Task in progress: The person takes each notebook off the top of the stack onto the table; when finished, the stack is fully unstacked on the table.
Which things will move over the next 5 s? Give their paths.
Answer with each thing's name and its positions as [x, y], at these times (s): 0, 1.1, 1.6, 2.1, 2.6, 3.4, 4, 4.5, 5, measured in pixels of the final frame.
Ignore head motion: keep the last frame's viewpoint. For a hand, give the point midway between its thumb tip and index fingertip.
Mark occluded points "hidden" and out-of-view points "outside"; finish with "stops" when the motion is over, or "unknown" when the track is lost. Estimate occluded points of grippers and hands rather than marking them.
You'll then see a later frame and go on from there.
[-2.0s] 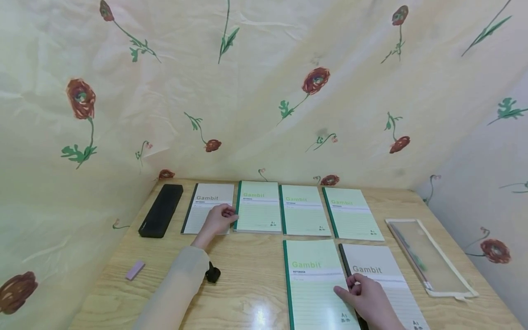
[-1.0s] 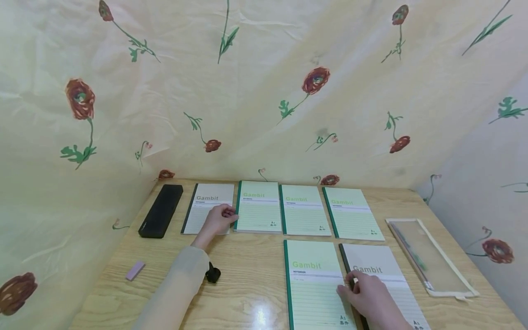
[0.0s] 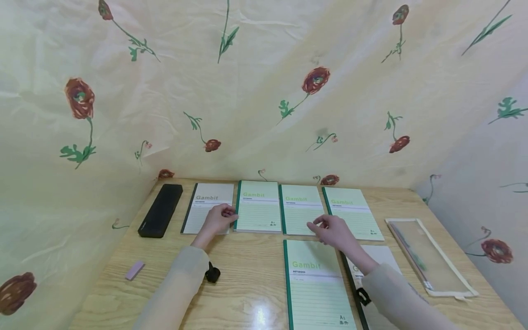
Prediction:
light green Gambit notebook: [258, 206] [258, 206] [258, 206] [258, 206] [263, 207] [268, 226] [261, 263] [256, 279] [254, 281]
right hand: [319, 225] [283, 211] [282, 213] [283, 212] [290, 211] [294, 229] [286, 266] [280, 282] [282, 285]

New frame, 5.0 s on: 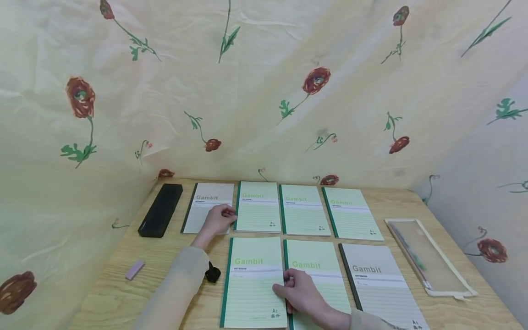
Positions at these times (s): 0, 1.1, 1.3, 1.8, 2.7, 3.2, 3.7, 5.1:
light green Gambit notebook: [258, 207] [258, 207] [258, 207] [258, 207] [258, 207] [258, 207] [267, 206] [226, 209]
left hand: [245, 215] [245, 214] [245, 214] [245, 214] [245, 214] [246, 207] [255, 208] [213, 205]
right hand: [282, 285] [288, 275] [291, 262] [295, 235] [287, 220] stops

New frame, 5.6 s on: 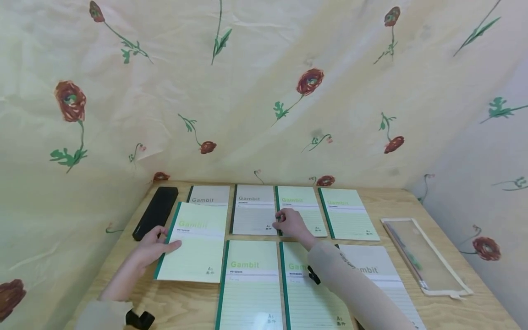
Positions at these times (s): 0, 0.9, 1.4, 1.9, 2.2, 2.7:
light green Gambit notebook: [194, 241] [186, 282] stops
left hand: [184, 238] [177, 277] [175, 285] [175, 285] [176, 285] [180, 265]

